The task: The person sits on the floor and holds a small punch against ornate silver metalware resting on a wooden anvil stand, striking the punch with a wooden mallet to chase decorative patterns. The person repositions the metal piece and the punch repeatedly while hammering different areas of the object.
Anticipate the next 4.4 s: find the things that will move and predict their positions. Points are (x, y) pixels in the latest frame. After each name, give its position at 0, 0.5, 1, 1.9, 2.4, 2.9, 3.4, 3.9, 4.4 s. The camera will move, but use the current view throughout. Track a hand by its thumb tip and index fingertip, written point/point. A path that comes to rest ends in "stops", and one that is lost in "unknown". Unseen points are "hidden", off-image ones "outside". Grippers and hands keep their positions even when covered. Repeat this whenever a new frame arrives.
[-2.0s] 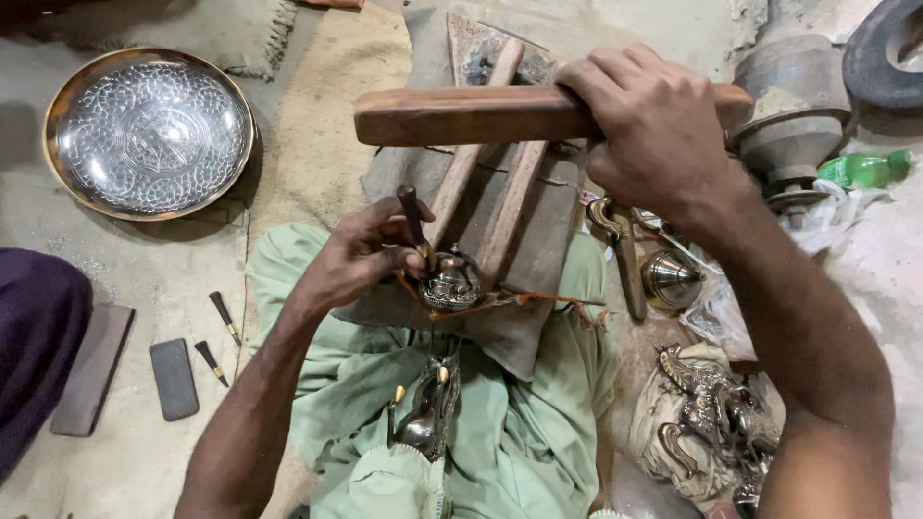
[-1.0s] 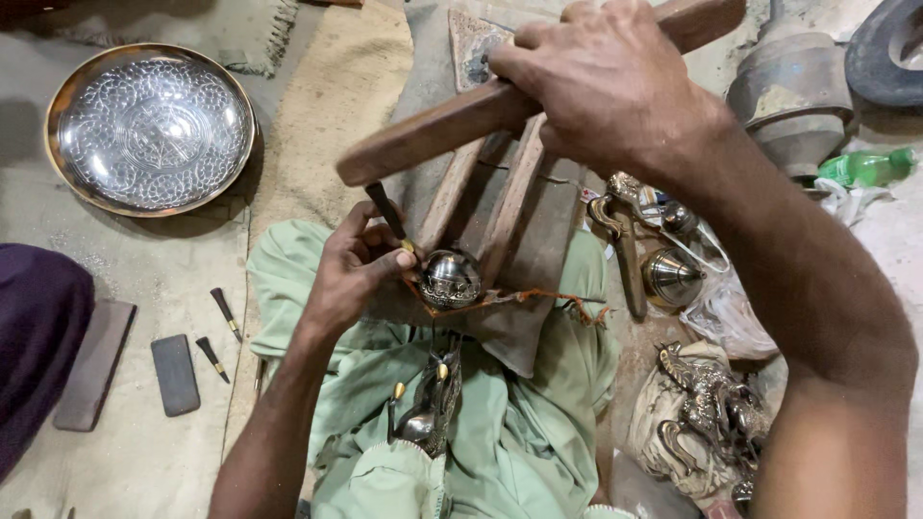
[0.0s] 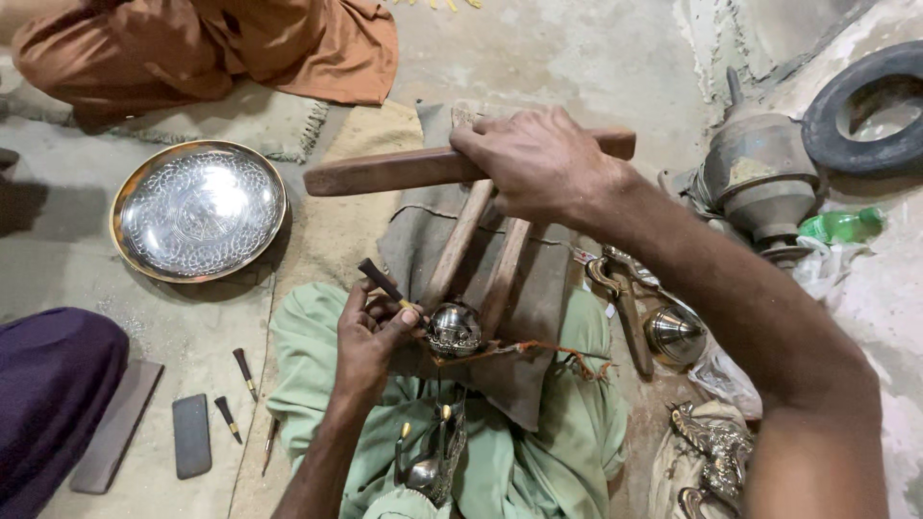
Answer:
wooden bar mallet: (469, 163) (485, 173) (541, 301) (524, 376) (533, 250) (533, 215) (562, 213) (582, 263) (591, 245)
black punch with brass collar: (387, 285) (382, 288) (404, 390) (501, 390) (423, 283) (448, 282) (457, 273) (501, 283) (495, 276)
left hand: (412, 313)/(393, 286) (412, 310)/(389, 280) (418, 440)/(419, 389) (518, 418)/(512, 393) (437, 311)/(422, 266) (450, 311)/(441, 259) (450, 307)/(458, 253) (476, 305)/(513, 256) (463, 302)/(494, 260)
right hand: (508, 177)/(479, 158) (512, 178)/(474, 163) (548, 364)/(558, 319) (505, 416)/(511, 381) (553, 303)/(562, 251) (587, 254)/(576, 201) (634, 255)/(621, 206) (600, 302)/(605, 273) (605, 272)/(609, 240)

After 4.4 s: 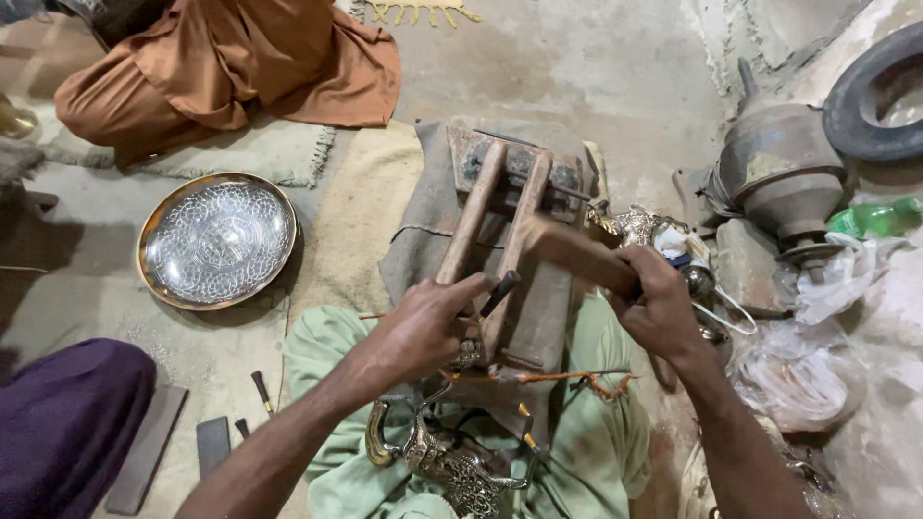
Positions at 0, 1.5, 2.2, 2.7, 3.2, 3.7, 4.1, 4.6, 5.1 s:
wooden bar mallet: (594, 261) (560, 246) (543, 220) (579, 236) (619, 261) (588, 285) (616, 284) (598, 326) (595, 327)
black punch with brass collar: (495, 298) (443, 324) (430, 310) (456, 296) (492, 311) (449, 316) (201, 368) (276, 450) hidden
left hand: (464, 325)/(494, 282) (452, 347)/(440, 311) (444, 332)/(420, 291) (446, 331)/(449, 283) (464, 332)/(496, 289) (442, 335)/(454, 285) (217, 351)/(217, 316) (294, 435)/(285, 433) (269, 434)/(247, 460)
right hand: (610, 288)/(612, 256) (628, 263)/(611, 221) (607, 235)/(572, 189) (641, 263)/(621, 227) (602, 317)/(625, 277) (643, 314)/(619, 261) (601, 341)/(616, 296) (571, 353)/(582, 333) (570, 355)/(578, 329)

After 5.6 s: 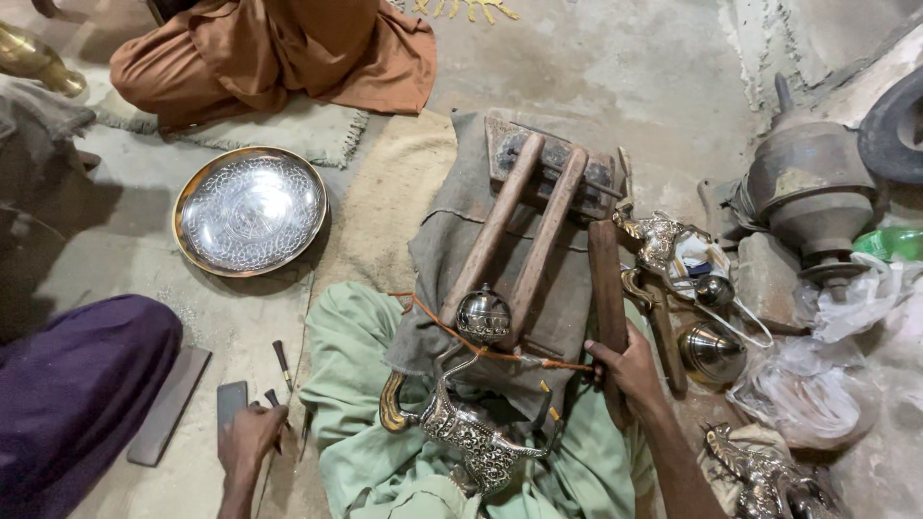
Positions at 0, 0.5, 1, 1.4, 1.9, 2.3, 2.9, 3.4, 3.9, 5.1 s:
wooden bar mallet: (610, 317) (612, 313) (619, 267) (603, 275) (594, 283) (626, 228) (598, 264) (624, 240) (594, 274) (605, 273)
short black punch with brass collar: (275, 405) (360, 350) (475, 273) (497, 282) stops
left hand: (289, 405)/(281, 423) (364, 419)/(355, 412) (476, 303)/(474, 277) (489, 306)/(501, 263) (498, 303)/(510, 270) (476, 300)/(504, 268) (498, 298)/(504, 270) (497, 301)/(509, 268) (498, 302)/(512, 268) (490, 304)/(508, 270)
right hand: (579, 337)/(591, 318) (583, 341)/(596, 319) (606, 331)/(626, 301) (612, 332)/(631, 284) (623, 325)/(637, 298) (642, 289)/(645, 264) (654, 297)/(647, 268) (641, 294)/(642, 266) (661, 306)/(644, 266) (665, 314)/(653, 279)

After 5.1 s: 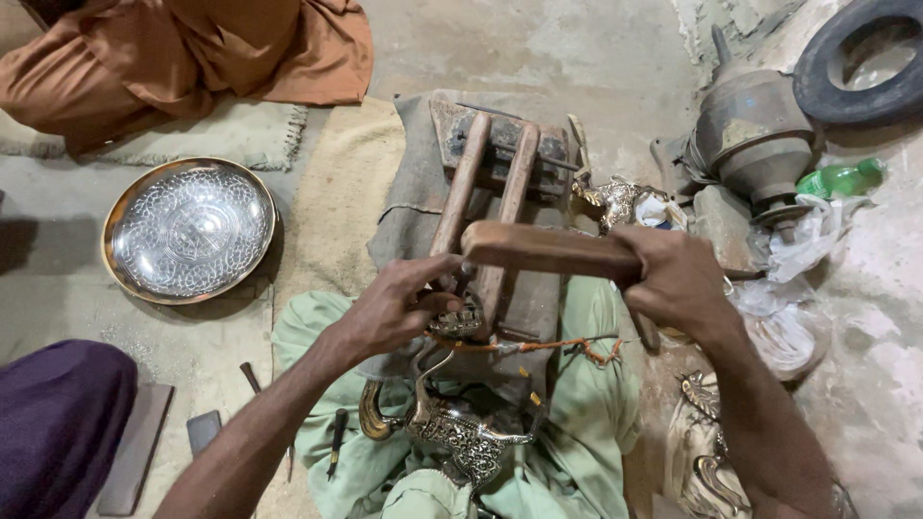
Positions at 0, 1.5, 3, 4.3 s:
wooden bar mallet: (565, 254) (566, 275) (553, 234) (558, 213)
short black punch with brass collar: (461, 280) (459, 286) (430, 275) (439, 271)
left hand: (455, 305)/(468, 267) (453, 306)/(472, 271) (436, 298)/(439, 259) (442, 299)/(447, 255)
right hand: (626, 287)/(611, 254) (629, 304)/(610, 267) (605, 269)/(589, 214) (606, 232)/(579, 185)

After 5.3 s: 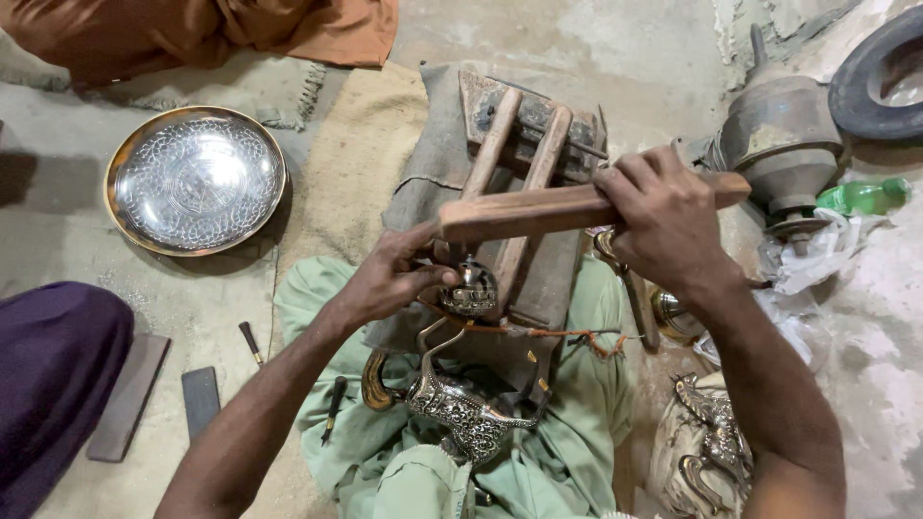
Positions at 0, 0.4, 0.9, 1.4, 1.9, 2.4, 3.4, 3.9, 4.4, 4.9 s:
wooden bar mallet: (588, 206) (607, 137) (587, 157) (584, 151) (603, 211) (604, 209) (605, 198) (604, 202) (605, 196) (599, 203)
right hand: (631, 213)/(603, 176) (606, 210)/(625, 165) (619, 208)/(624, 158) (616, 211)/(621, 159) (633, 225)/(615, 185) (629, 226)/(612, 185) (655, 211)/(612, 167) (644, 208)/(603, 170) (634, 204)/(602, 169) (629, 212)/(594, 174)

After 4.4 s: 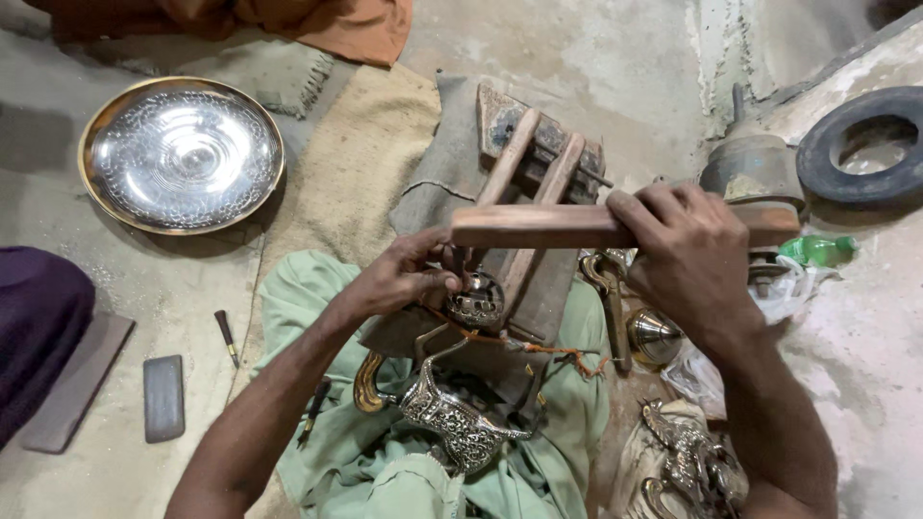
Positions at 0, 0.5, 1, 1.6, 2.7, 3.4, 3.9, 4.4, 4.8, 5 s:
wooden bar mallet: (617, 226) (612, 232) (566, 314) (537, 441) (512, 428) (583, 296) (575, 280) (595, 263) (600, 263) (577, 282)
short black punch with brass collar: (459, 264) (451, 261) (377, 258) (312, 344) (367, 446) (505, 275) stops
left hand: (469, 282)/(481, 233) (468, 278)/(483, 236) (402, 264)/(397, 235) (317, 336)/(328, 328) (409, 476)/(409, 467) (484, 293)/(504, 261) (470, 293)/(509, 256) (480, 296)/(505, 259) stops
right hand: (643, 236)/(618, 201) (638, 244)/(611, 205) (608, 365)/(599, 310) (518, 505)/(509, 417) (505, 473)/(488, 448) (581, 360)/(598, 309) (598, 325)/(603, 277) (603, 331)/(600, 286) (600, 318)/(614, 273) (600, 323)/(604, 281)

